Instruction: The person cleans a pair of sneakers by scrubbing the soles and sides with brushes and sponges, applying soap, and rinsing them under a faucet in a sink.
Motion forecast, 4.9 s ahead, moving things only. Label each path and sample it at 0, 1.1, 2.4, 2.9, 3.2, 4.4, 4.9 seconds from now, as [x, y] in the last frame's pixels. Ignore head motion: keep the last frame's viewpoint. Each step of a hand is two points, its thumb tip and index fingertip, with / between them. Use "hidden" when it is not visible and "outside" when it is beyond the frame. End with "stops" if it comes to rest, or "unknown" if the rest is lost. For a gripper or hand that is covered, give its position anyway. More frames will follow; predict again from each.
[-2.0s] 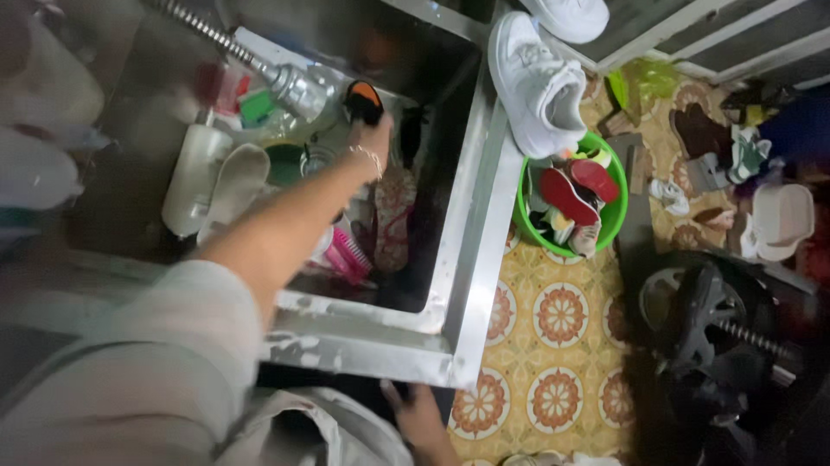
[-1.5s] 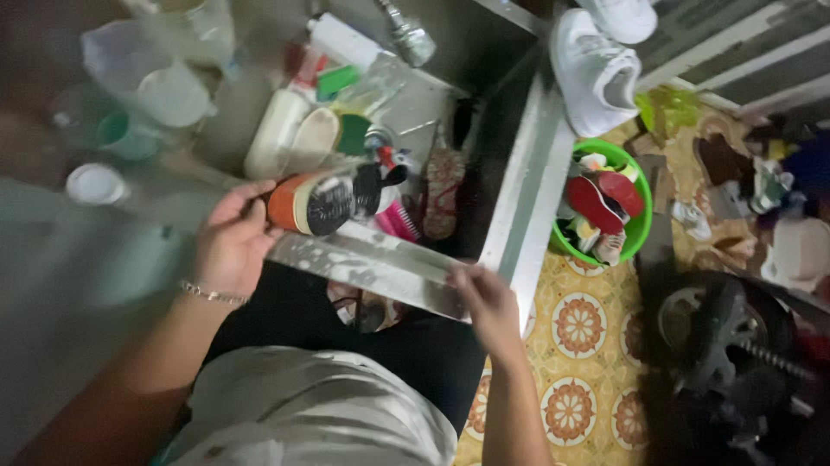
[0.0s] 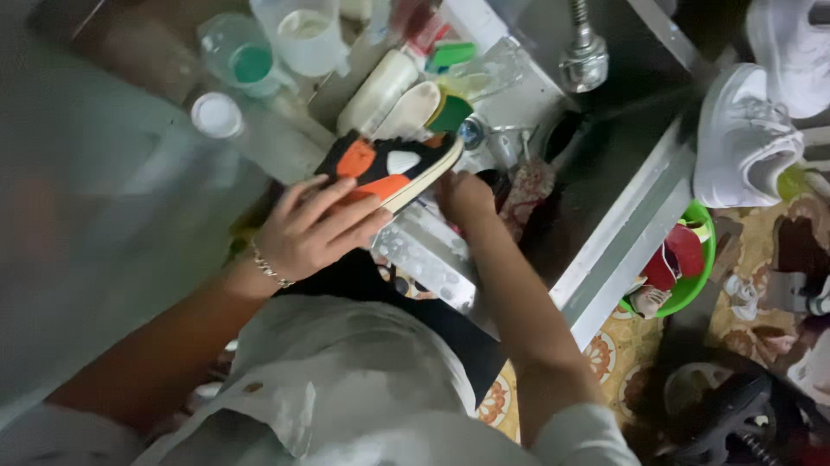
black and orange sneaker: [386, 171] [446, 262] [467, 298] [464, 300] [443, 295] [452, 300] [440, 296]
red scrub brush: hidden [484, 258] [478, 298] [463, 317] [465, 274] [496, 250] [473, 273]
left hand: [369, 234]/[384, 214] [458, 308]/[439, 226] [458, 333]/[464, 265] [439, 341]/[455, 267] [420, 341]/[432, 271] [425, 347]/[424, 295] [416, 340]/[413, 291]
right hand: [439, 192]/[448, 182] [515, 244]/[501, 257] [514, 273]/[512, 293] [498, 289]/[487, 306] [499, 252]/[490, 271] [521, 230]/[514, 247] [503, 252]/[498, 272]

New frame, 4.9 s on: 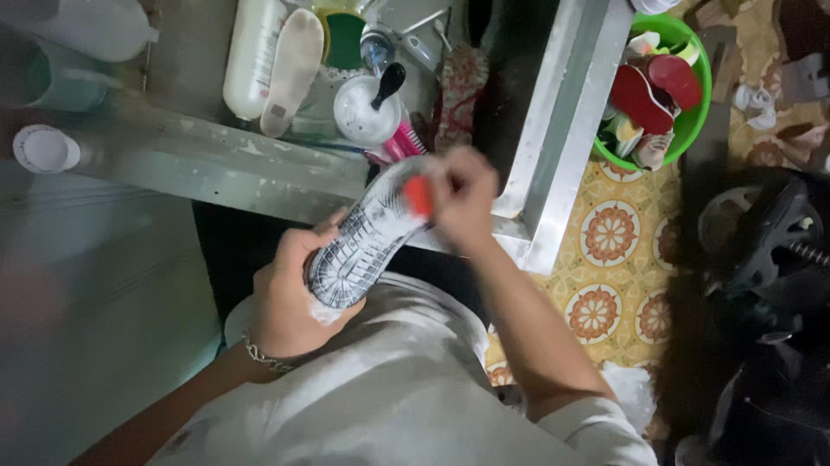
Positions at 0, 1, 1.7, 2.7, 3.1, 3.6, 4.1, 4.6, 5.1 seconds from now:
black and orange sneaker: [370, 236] [381, 231] [379, 248] [392, 223] [378, 237] [402, 207] [391, 225] [378, 198] [390, 132]
red scrub brush: [416, 197] [446, 172] [407, 192] [358, 264] [399, 213] [350, 296] [457, 192] [502, 153] [499, 90]
left hand: [365, 289]/[332, 243] [371, 279]/[339, 235] [380, 288]/[360, 248] [382, 281]/[354, 245] [376, 285]/[349, 212] [369, 269]/[343, 203] [383, 282]/[350, 208] [366, 256]/[323, 222] [385, 188]/[356, 113]
right hand: [430, 161]/[436, 185] [462, 135]/[463, 158] [417, 146]/[411, 168] [384, 199]/[395, 224] [414, 166]/[411, 192] [339, 249]/[356, 266] [472, 156]/[472, 176] [569, 121]/[496, 117] [418, 141]/[455, 50]

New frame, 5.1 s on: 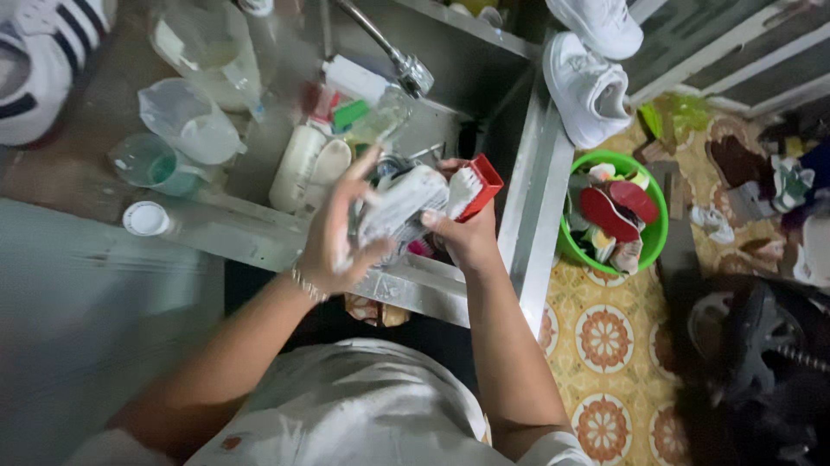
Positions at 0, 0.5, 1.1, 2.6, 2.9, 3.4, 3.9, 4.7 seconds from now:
black and orange sneaker: [399, 210] [393, 201] [376, 204] [369, 190] [359, 183] [339, 180] [333, 183] [314, 248]
red scrub brush: [475, 188] [450, 186] [417, 183] [391, 237] [375, 253] [374, 237] [389, 230] [421, 241]
left hand: [395, 239]/[379, 194] [393, 122]/[424, 132] [381, 140]/[396, 149] [362, 131]/[375, 147] [377, 153]/[357, 131] [335, 144]/[320, 119] [323, 140]/[312, 114] [276, 303]/[284, 282]
right hand: [419, 219]/[445, 164] [438, 194]/[469, 163] [396, 187]/[425, 155] [384, 243]/[393, 220] [366, 262]/[375, 237] [361, 243]/[373, 219] [378, 238]/[386, 216] [411, 251]/[418, 218]

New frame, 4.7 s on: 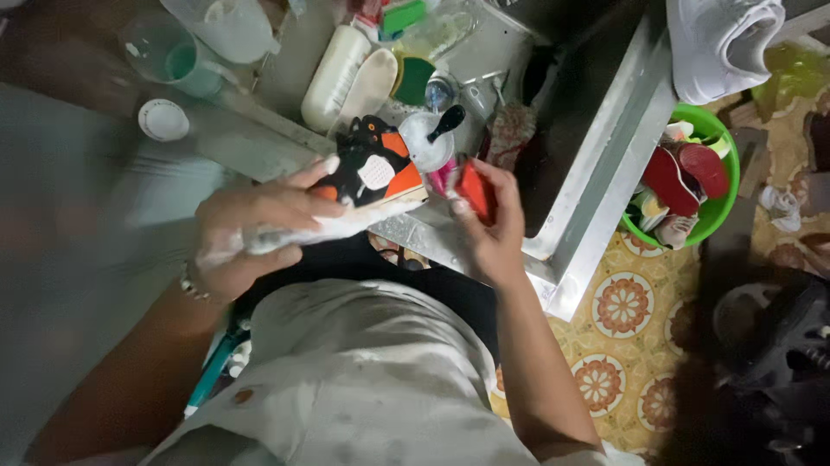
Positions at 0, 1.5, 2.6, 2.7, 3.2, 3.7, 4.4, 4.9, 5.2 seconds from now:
black and orange sneaker: [353, 192] [362, 207] [344, 207] [340, 207] [334, 200] [386, 167] [438, 203] [477, 197] [473, 199]
red scrub brush: [472, 193] [413, 249] [436, 177] [403, 211] [444, 175] [444, 169] [479, 232] [430, 279] [454, 277]
left hand: [304, 251]/[314, 228] [368, 269]/[351, 206] [318, 265]/[323, 200] [322, 267]/[328, 203] [299, 255]/[303, 199] [386, 232]/[378, 160] [423, 233]/[476, 151] [510, 212]/[503, 176] [513, 226]/[505, 180]
right hand: [458, 202]/[473, 164] [403, 265]/[405, 233] [421, 185]/[423, 164] [405, 220]/[403, 205] [436, 180]/[436, 154] [437, 181]/[444, 148] [509, 200]/[500, 221] [454, 254]/[463, 268] [479, 246]/[487, 269]

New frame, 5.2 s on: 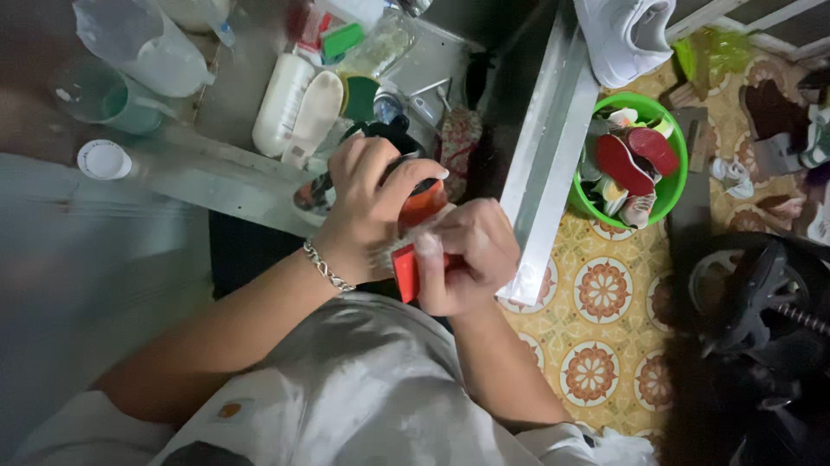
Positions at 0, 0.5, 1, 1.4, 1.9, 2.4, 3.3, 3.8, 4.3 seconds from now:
black and orange sneaker: [409, 192] [373, 202] [330, 222] [295, 241] [281, 230] [292, 235] [290, 205] [280, 229] [256, 245]
red scrub brush: [407, 271] [420, 238] [344, 305] [353, 267] [379, 210] [402, 184] [455, 116] [412, 74] [412, 74]
left hand: [450, 211]/[435, 170] [392, 231]/[358, 190] [347, 265]/[306, 252] [294, 271]/[248, 248] [229, 230]/[251, 216] [281, 290]/[227, 249] [257, 256]/[270, 259] [177, 302]/[206, 272] [201, 258]/[186, 279]
right hand: [415, 232]/[431, 255] [438, 195]/[441, 220] [330, 267]/[352, 280] [345, 225]/[366, 242] [376, 170]/[391, 195] [400, 147]/[411, 169] [462, 93]/[466, 105] [448, 144]/[442, 146] [425, 171]/[461, 120]

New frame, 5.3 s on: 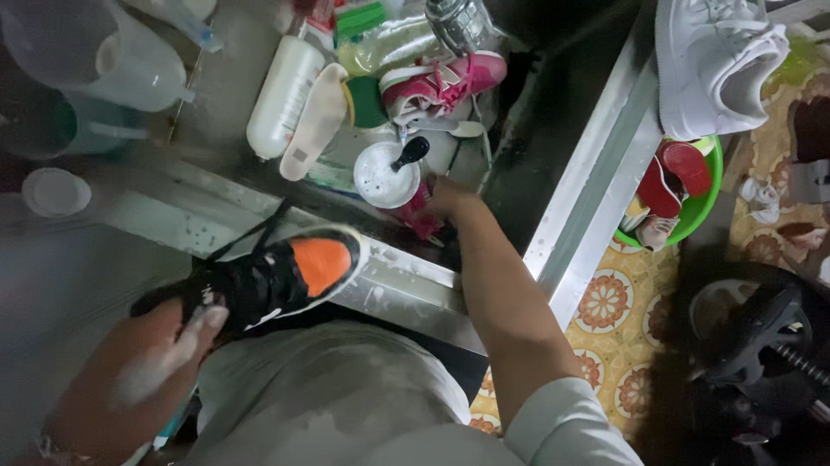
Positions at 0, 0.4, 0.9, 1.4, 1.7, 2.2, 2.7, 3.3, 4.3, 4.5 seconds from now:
black and orange sneaker: [259, 285] [272, 264] [274, 256] [294, 246] [288, 250] [347, 256] [354, 282] [372, 251] [385, 262] [377, 260]
green and yellow sponge: [366, 101] [366, 101] [366, 79] [393, 169] [387, 195] [369, 272] [361, 300] [370, 308] [460, 234] [454, 229]
left hand: [219, 298]/[204, 341] [265, 280]/[280, 258] [275, 265]/[295, 258] [299, 272]/[301, 285] [298, 289]/[298, 290] [312, 233]/[353, 240] [327, 213]/[378, 262] [343, 247]/[360, 250] [392, 283]/[385, 269] [390, 287]/[376, 251]
right hand: [413, 220]/[425, 195] [403, 75]/[402, 72] [381, 111]/[384, 107] [392, 191]/[403, 168] [387, 169]/[387, 152] [370, 290]/[374, 258] [376, 317]/[364, 289] [376, 326]/[357, 305] [461, 228]/[465, 219] [460, 228]/[459, 213]

